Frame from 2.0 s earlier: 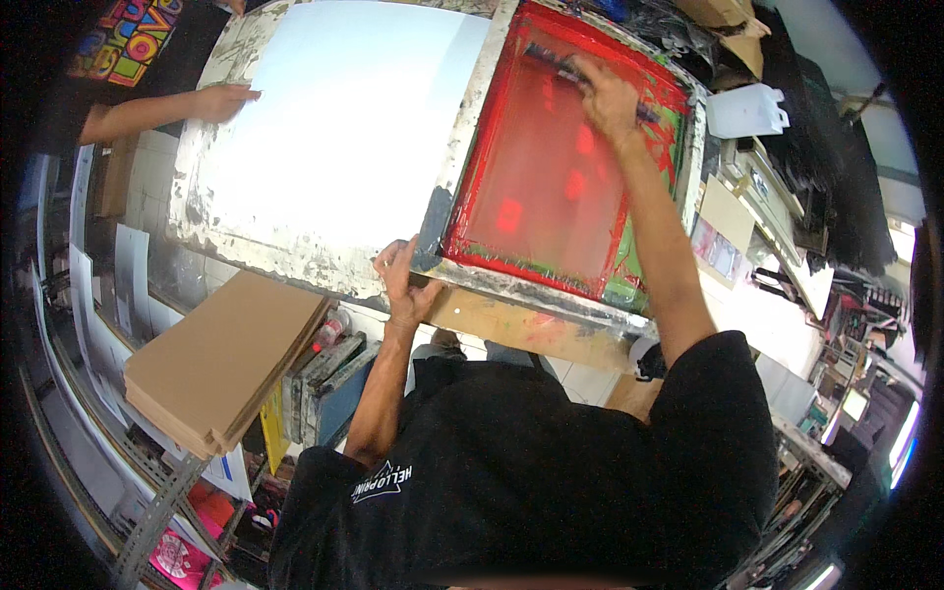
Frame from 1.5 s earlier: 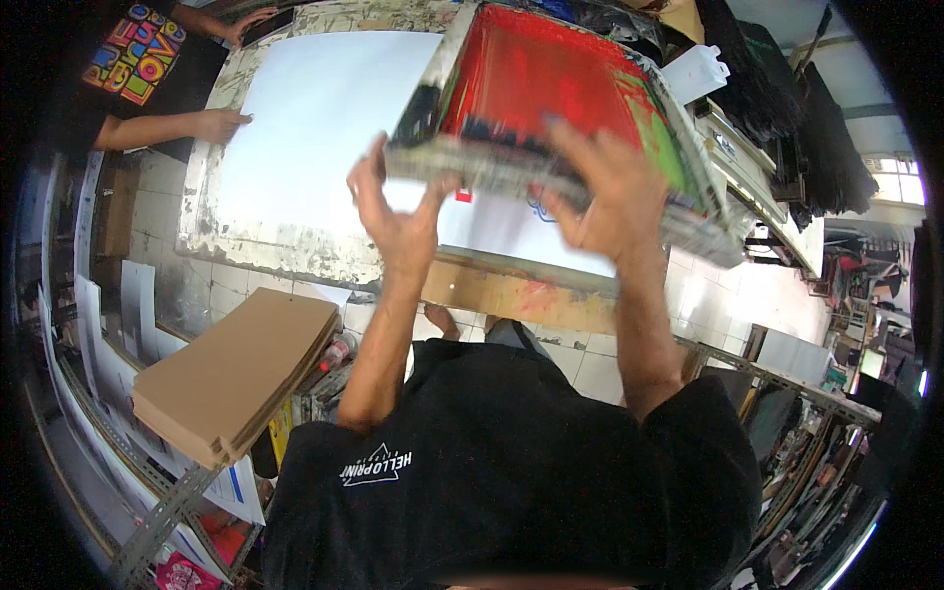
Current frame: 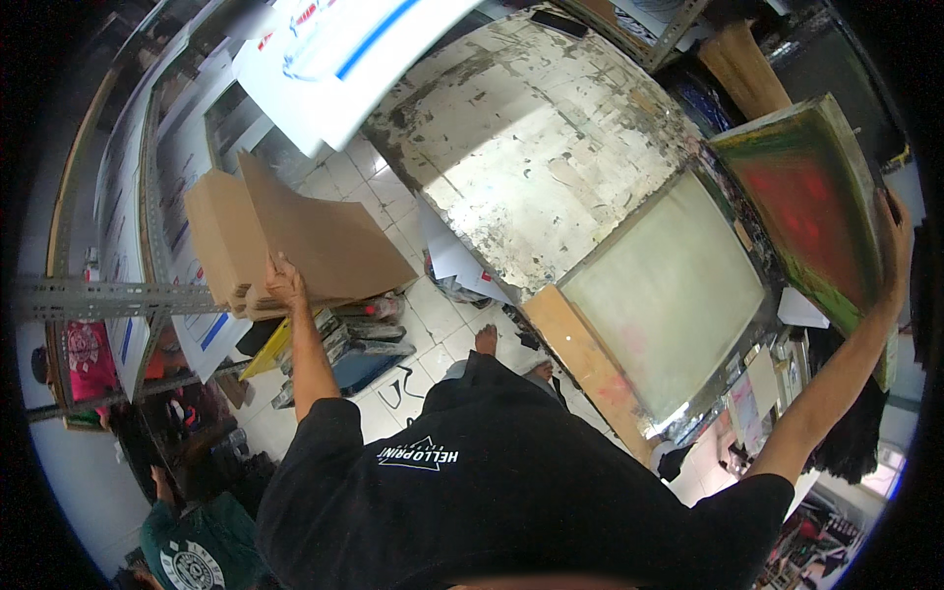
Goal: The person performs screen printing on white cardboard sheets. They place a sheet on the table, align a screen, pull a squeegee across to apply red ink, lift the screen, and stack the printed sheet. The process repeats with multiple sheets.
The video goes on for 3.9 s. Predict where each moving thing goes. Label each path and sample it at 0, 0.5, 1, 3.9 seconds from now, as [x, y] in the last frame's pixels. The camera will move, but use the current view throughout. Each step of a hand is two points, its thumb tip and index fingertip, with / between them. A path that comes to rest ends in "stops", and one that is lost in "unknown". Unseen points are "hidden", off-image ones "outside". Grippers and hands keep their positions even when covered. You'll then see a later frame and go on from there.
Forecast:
white printed cardboard sheet with brown back: [317, 236] [285, 212] [518, 165] [642, 256]
left hand: [279, 257]/[266, 250] [299, 274]/[271, 263] [621, 295]/[642, 270] [755, 338]/[767, 320]

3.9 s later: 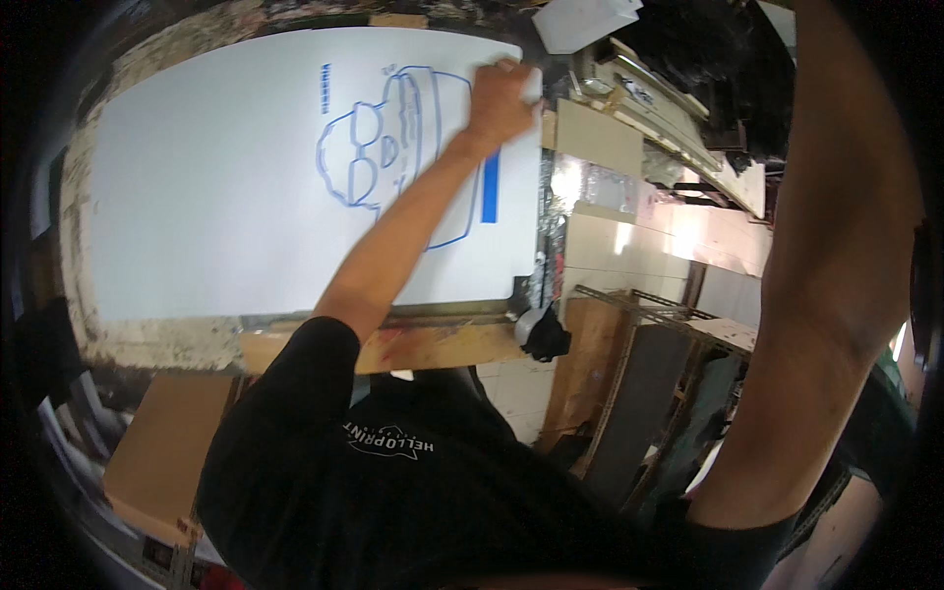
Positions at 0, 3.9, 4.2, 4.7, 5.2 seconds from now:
white printed cardboard sheet with brown back: [310, 177] [268, 207] stops
clear plastic registration strip: [597, 184] [464, 149] [465, 148] [527, 144] [593, 188]
left hand: [535, 105]/[532, 73] [422, 185]/[364, 156] [418, 170]/[356, 160] [536, 143]/[470, 84] [326, 176]/[299, 76]

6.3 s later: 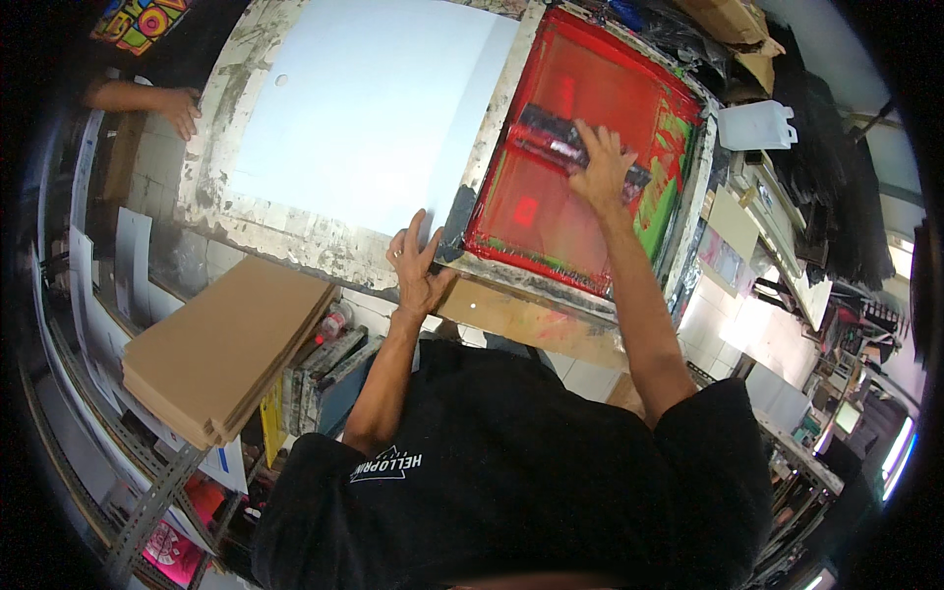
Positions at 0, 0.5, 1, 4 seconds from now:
screen printing frame with red ink: [583, 159] [583, 159] [583, 159] [785, 73]
dark ink-stained squeegee: [580, 152] [612, 51] [627, 63] hidden
cardboard sheet with brown back: [226, 344] [226, 344] [226, 344] [189, 381]
left hand: [461, 267]/[441, 229] [462, 279]/[438, 236] [461, 279]/[435, 235] [198, 445]/[183, 451]
right hand: [577, 167]/[579, 120] [606, 60]/[604, 19] [608, 56]/[601, 30] unknown

